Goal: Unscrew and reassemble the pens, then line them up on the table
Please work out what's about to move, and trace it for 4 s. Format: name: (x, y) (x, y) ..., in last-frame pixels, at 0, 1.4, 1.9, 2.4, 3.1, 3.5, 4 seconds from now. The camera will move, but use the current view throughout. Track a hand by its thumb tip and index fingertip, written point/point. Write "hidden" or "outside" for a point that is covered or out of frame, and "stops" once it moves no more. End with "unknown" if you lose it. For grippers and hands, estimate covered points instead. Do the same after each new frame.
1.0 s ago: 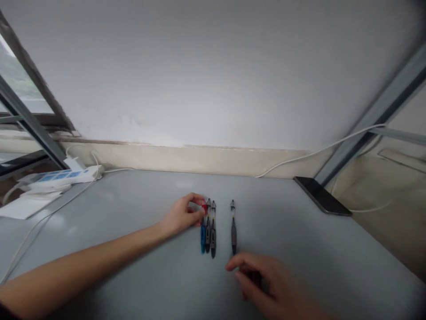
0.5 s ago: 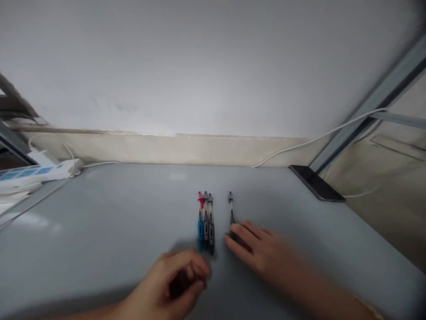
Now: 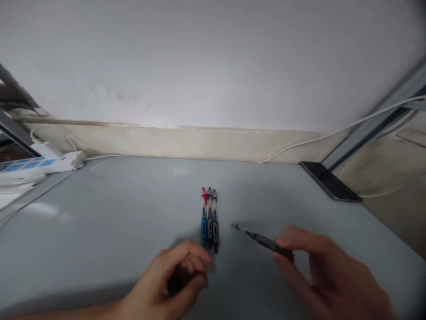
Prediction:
clear pen with dark gray grip: (262, 240) (219, 282) (217, 274) (218, 268) (217, 265) (217, 264) (229, 260)
left hand: (203, 276)/(210, 274) (195, 272)/(181, 290) (194, 262)/(179, 291) (193, 256)/(181, 284) (191, 254)/(180, 280) (190, 254)/(178, 281) (184, 249)/(174, 275)

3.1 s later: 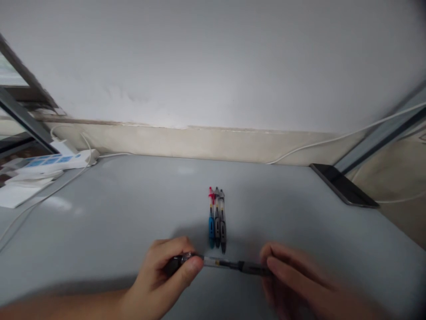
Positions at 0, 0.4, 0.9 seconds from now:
clear pen with dark gray grip: (226, 264) (226, 263) (238, 259)
left hand: (200, 252)/(189, 276) (199, 252)/(187, 277) (193, 246)/(183, 271)
right hand: (252, 255)/(266, 286) (255, 253)/(262, 279) (283, 262)/(294, 263)

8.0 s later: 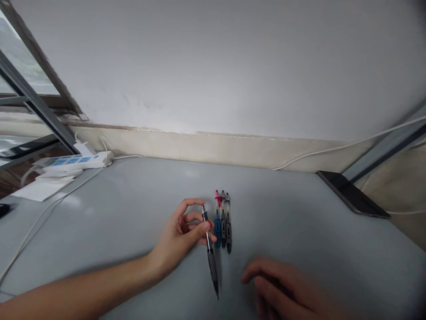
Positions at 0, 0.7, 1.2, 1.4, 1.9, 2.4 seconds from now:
clear pen with dark gray grip: (210, 250) (211, 252) (209, 230) (209, 219) (213, 221) (234, 224)
pen with blue grip and pink top: (218, 219) (218, 219) (218, 219) (218, 219) (218, 219) (239, 224)
pen with black grip and gray top: (224, 220) (224, 220) (224, 220) (224, 220) (224, 220) (246, 225)
clear pen with black grip: (228, 223) (228, 223) (228, 223) (228, 223) (228, 223) (250, 229)
left hand: (214, 221)/(203, 206) (214, 220)/(201, 205) (215, 206)/(203, 190) (217, 200)/(209, 186) (209, 222)/(210, 208) (232, 235)/(233, 216)

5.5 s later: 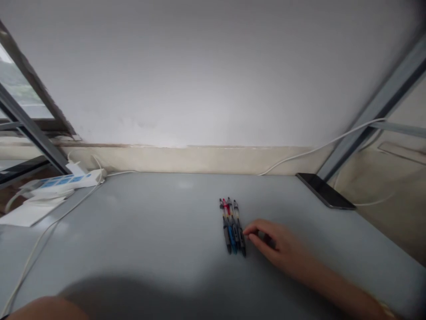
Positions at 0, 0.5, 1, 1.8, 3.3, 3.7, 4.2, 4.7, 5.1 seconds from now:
clear pen with dark gray grip: (225, 226) (225, 226) (225, 226) (217, 232) (226, 250) (227, 250) (229, 249) (228, 249) (228, 255)
right hand: (250, 233)/(244, 239) (250, 234)/(244, 239) (251, 235)/(244, 239) (249, 245)/(243, 251) unknown

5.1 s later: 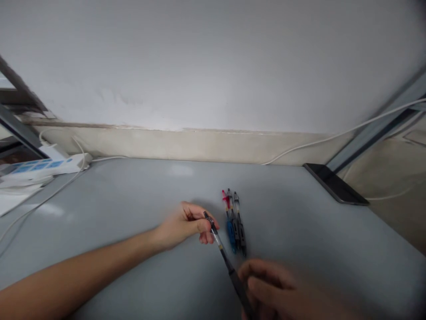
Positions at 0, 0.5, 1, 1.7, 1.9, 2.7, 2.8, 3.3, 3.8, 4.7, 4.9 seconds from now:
clear pen with dark gray grip: (226, 259) (226, 260) (226, 257) (226, 257) (223, 253) (225, 247) (226, 252) (227, 254) stops
left hand: (215, 224)/(217, 230) (214, 225)/(217, 229) (213, 221)/(216, 228) (211, 214)/(213, 223) (205, 201)/(208, 214) (206, 204)/(208, 214) (211, 216)/(209, 221) (215, 235)/(212, 228) stops
right hand: (235, 292)/(243, 299) (240, 306)/(244, 302) (239, 294)/(236, 286) outside/(253, 311) outside/(259, 305) outside/(256, 301) (247, 315)/(253, 299) (239, 269)/(238, 291) (238, 282)/(247, 292) (237, 292)/(251, 299) (237, 273)/(244, 299)

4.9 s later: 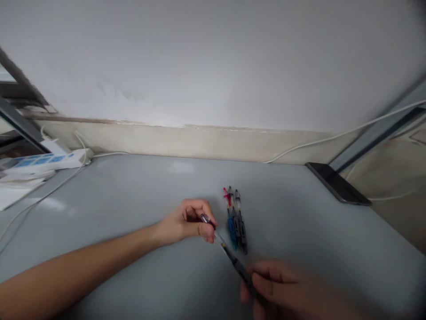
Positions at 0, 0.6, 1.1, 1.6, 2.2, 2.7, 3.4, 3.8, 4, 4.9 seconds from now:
clear pen with dark gray grip: (228, 252) (227, 250) (226, 247) (230, 252) (230, 242) (210, 244) (211, 241) (212, 240) (212, 241) (213, 244)
left hand: (216, 230)/(212, 226) (215, 229)/(210, 226) (216, 228)/(209, 225) (215, 234)/(214, 228) (221, 226)/(222, 219) (216, 214)/(214, 197) (216, 209)/(210, 196) (216, 208)/(210, 195) (215, 208)/(210, 197) (215, 209)/(206, 199)
right hand: (238, 269)/(244, 294) (238, 280)/(250, 290) (234, 278)/(248, 293) (248, 277)/(259, 297) (246, 261)/(237, 289) (243, 256)/(233, 263) (241, 261)/(233, 269) stops

